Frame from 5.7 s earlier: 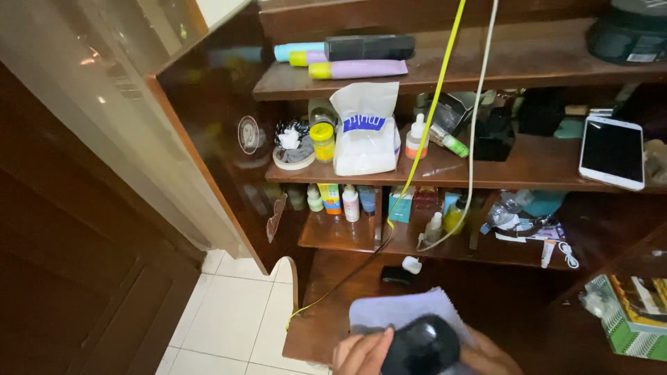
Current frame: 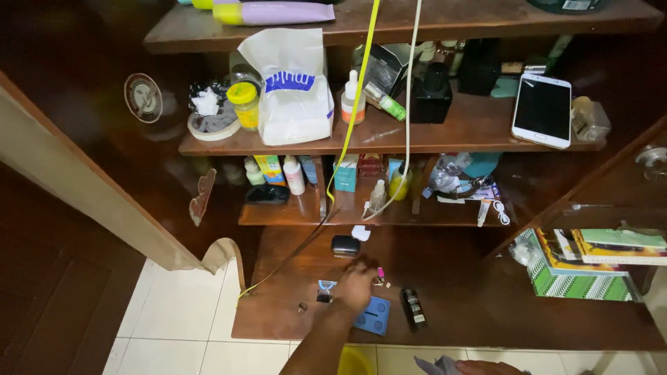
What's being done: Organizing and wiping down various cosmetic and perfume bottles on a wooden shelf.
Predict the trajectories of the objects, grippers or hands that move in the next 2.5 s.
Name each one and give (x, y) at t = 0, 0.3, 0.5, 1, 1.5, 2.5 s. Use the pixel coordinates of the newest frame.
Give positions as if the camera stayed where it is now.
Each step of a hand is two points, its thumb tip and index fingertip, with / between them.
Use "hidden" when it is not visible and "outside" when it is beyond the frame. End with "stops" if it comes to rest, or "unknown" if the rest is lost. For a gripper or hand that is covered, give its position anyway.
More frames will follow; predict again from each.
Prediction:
lavender cleaning cloth: hidden (447, 373) (451, 370) (389, 333) (277, 307) (269, 302)
blue card packet: (373, 316) (373, 316) (382, 314) (378, 310) (374, 305) (376, 292)
left hand: (369, 284)/(375, 276) (380, 283)/(376, 284) (372, 304)/(374, 299) (374, 334)/(373, 313) (272, 301)/(264, 293) (372, 307)/(370, 267)

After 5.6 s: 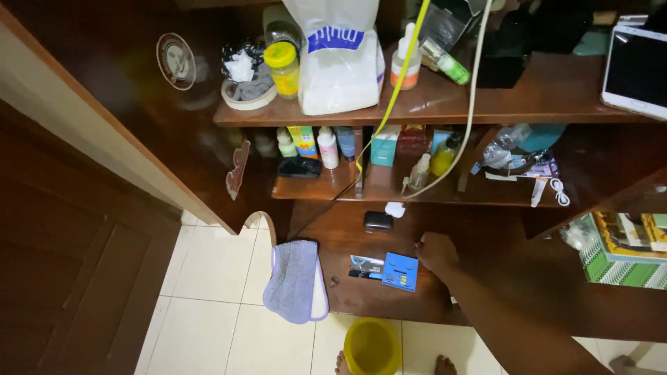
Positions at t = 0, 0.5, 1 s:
right hand: (415, 247)/(422, 247) (400, 273)/(403, 262) (438, 287)/(455, 267)

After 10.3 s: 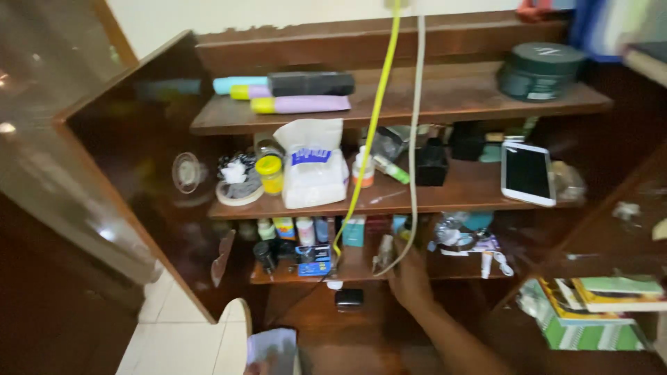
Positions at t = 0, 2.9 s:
yellow bottle with dark cap: (404, 242) (420, 253)
left hand: (282, 368)/(275, 351) (411, 269)/(410, 230)
right hand: (385, 265)/(394, 237) outside/(446, 358)

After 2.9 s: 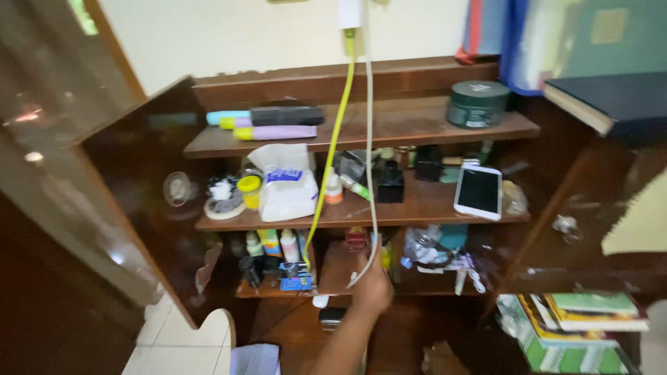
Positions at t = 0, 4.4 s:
yellow bottle with dark cap: (386, 257) (497, 328)
red Eiffel Tower perfume bottle: (356, 239) (312, 318)
left hand: (379, 272)/(377, 236) (323, 339)/(300, 322)
right hand: outside/(421, 366) (505, 344)/(514, 317)

